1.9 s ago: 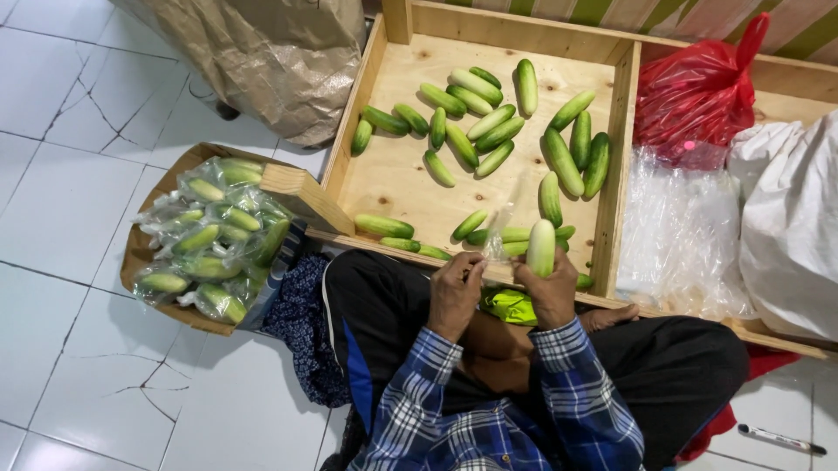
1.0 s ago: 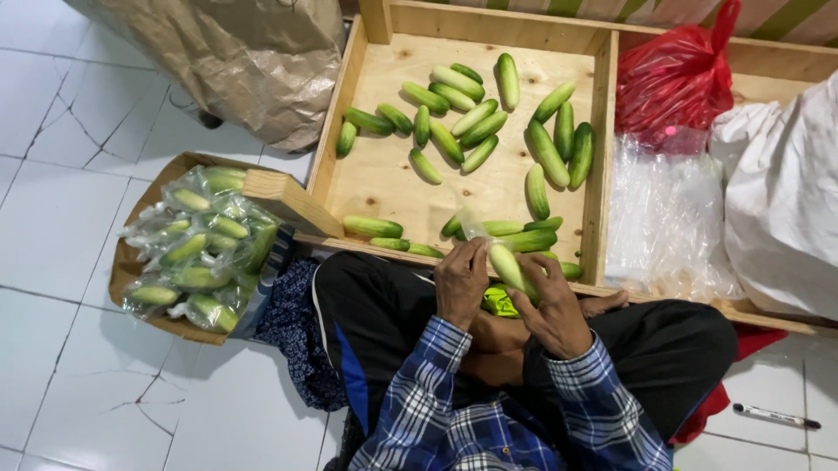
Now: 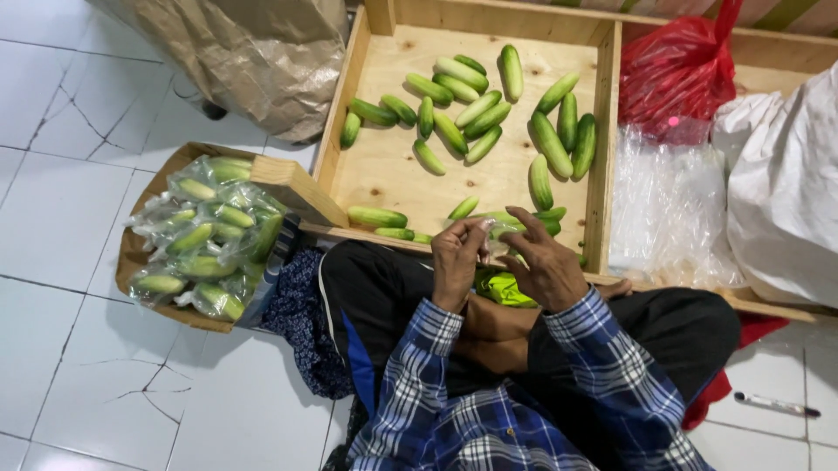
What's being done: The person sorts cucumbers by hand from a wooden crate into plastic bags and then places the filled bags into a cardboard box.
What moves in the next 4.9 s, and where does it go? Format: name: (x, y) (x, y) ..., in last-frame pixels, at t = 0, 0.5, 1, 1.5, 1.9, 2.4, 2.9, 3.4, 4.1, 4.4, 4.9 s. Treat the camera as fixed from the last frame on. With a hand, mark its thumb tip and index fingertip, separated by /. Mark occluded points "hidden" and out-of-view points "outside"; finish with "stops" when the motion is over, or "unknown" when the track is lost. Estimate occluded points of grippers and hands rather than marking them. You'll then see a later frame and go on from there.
pale green cucumber: (498, 241) (487, 238) (500, 248) (497, 252) (494, 244) (505, 246) (500, 238) (497, 262) (507, 248) (502, 262) (498, 259)
small clear plastic bag: (491, 241) (483, 237) (499, 245) (498, 248) (496, 241) (504, 243) (499, 235) (496, 254) (513, 243) (505, 255) (500, 254)
left hand: (489, 223)/(491, 219) (470, 228)/(471, 218) (496, 233)/(499, 221) (498, 228)/(497, 223) (490, 233)/(493, 226) (507, 240)/(502, 228) (490, 224)/(487, 225) (513, 233)/(496, 223) (513, 241)/(515, 232) (516, 237)/(517, 227) (513, 234)/(505, 219)
right hand: (502, 256)/(504, 242) (513, 239)/(503, 234) (534, 226)/(521, 230) (533, 235)/(521, 228) (527, 231)/(527, 221) (518, 231)/(520, 222) (515, 227)/(514, 218) (508, 240)/(516, 209) (526, 231)/(533, 225) (523, 239)/(527, 227) (519, 243)/(522, 231)

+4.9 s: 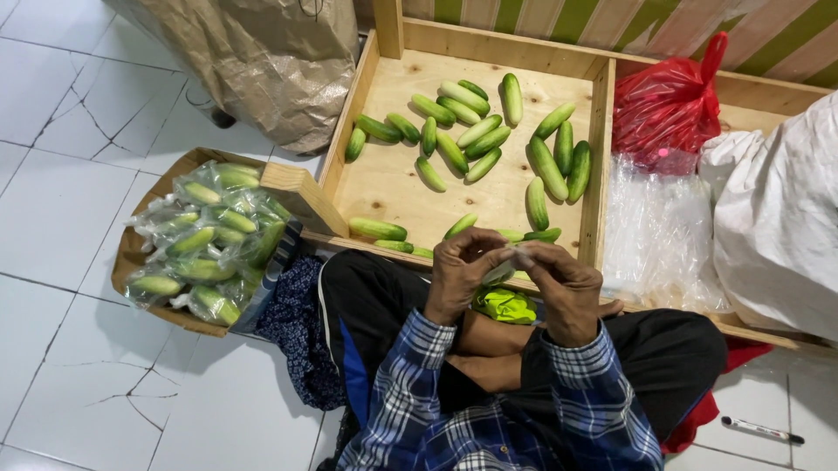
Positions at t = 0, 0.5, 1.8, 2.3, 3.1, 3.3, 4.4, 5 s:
pale green cucumber: (498, 273) (479, 289) (485, 289) (478, 255) (469, 252) (474, 253) (473, 257) (498, 269)
small clear plastic bag: (500, 268) (483, 285) (490, 280) (481, 254) (467, 256) (469, 258) (470, 261) (493, 270)
left hand: (513, 250)/(506, 235) (518, 264)/(521, 255) (509, 254)/(506, 247) (496, 245)/(498, 232) (475, 279)/(492, 284) (474, 282)/(489, 285) (478, 284)/(485, 281) (484, 278)/(483, 275)
right hand: (519, 259)/(522, 248) (515, 268)/(505, 246) (514, 254)/(519, 238) (495, 238)/(500, 232) (491, 309)/(491, 305) (495, 313)/(494, 310) (493, 310)/(493, 307) (492, 279)/(487, 279)

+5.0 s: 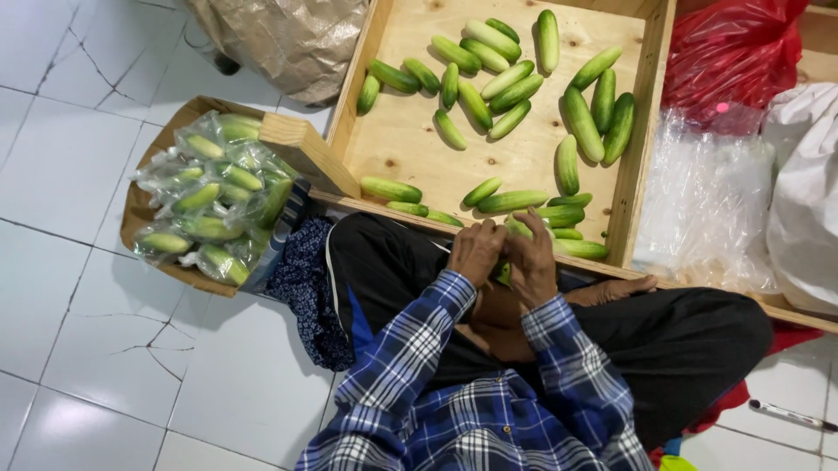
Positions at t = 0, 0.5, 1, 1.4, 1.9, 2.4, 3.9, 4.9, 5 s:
small clear plastic bag: (511, 232) (483, 225) (476, 226) (478, 229) (476, 232) (482, 232) (490, 226) stops
left hand: (500, 240)/(500, 236) (473, 219)/(474, 216) (469, 223)/(471, 215) (472, 227)/(475, 221) (470, 228)/(470, 227) (478, 232)/(480, 223) (486, 228)/(487, 218) (490, 220)/(486, 212) (490, 220)/(486, 209)
right hand: (509, 241)/(503, 240) (491, 215)/(485, 211) (486, 225)/(475, 211) (475, 218)/(486, 209) (474, 238)/(471, 221) (485, 234)/(481, 220) (489, 222)/(490, 222) stops

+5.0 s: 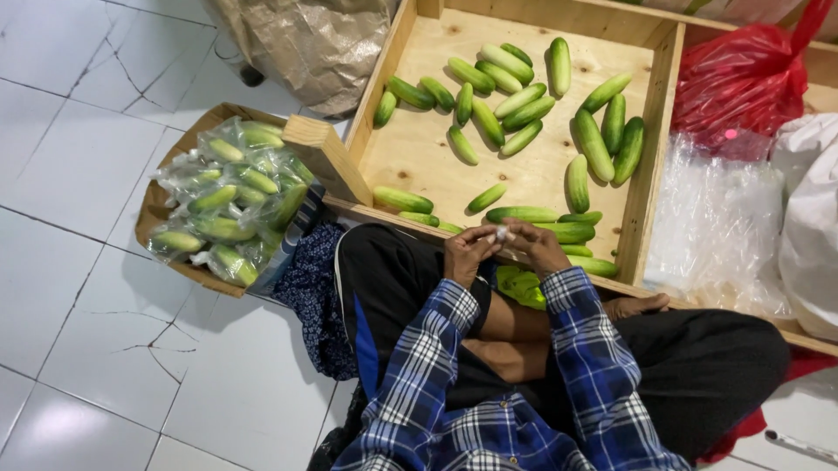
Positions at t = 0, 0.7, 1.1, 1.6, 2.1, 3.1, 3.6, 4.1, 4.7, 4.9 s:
pale green cucumber: hidden hidden hidden hidden hidden (239, 260) (212, 248) (221, 254) (232, 252) (235, 252)
small clear plastic bag: (501, 237) (503, 236) (504, 236) (505, 243) (497, 242) (238, 258) (213, 246) (221, 252) (232, 249) (234, 250)
left hand: (499, 235)/(496, 225) (507, 235)/(500, 224) (506, 234)/(499, 222) (507, 236)/(502, 228) (494, 236)/(492, 232) (198, 252)/(196, 253) (179, 230)/(175, 232) (182, 234)/(181, 232) (188, 236)/(188, 230) (181, 238)/(180, 233)
right hand: (502, 236)/(499, 236) (502, 231)/(502, 235) (502, 226)/(504, 219) (510, 230)/(516, 226) (498, 238)/(497, 225) (285, 262)/(281, 230) (252, 272)/(253, 224) (242, 288)/(243, 235) (238, 275)/(242, 258) (240, 271)/(245, 255)

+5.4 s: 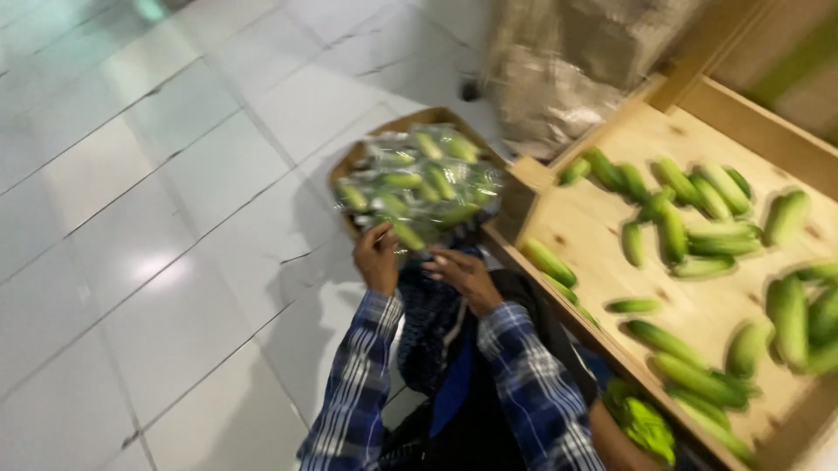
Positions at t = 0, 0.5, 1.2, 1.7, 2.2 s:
left hand: (395, 238)/(391, 226) (463, 264)/(464, 258) (599, 344)/(615, 341) (666, 368)/(683, 366) (676, 352)/(687, 350)
right hand: (437, 259)/(432, 249) (485, 270)/(473, 256) (591, 361)/(592, 349) (664, 382)/(662, 373) (691, 380)/(689, 369)

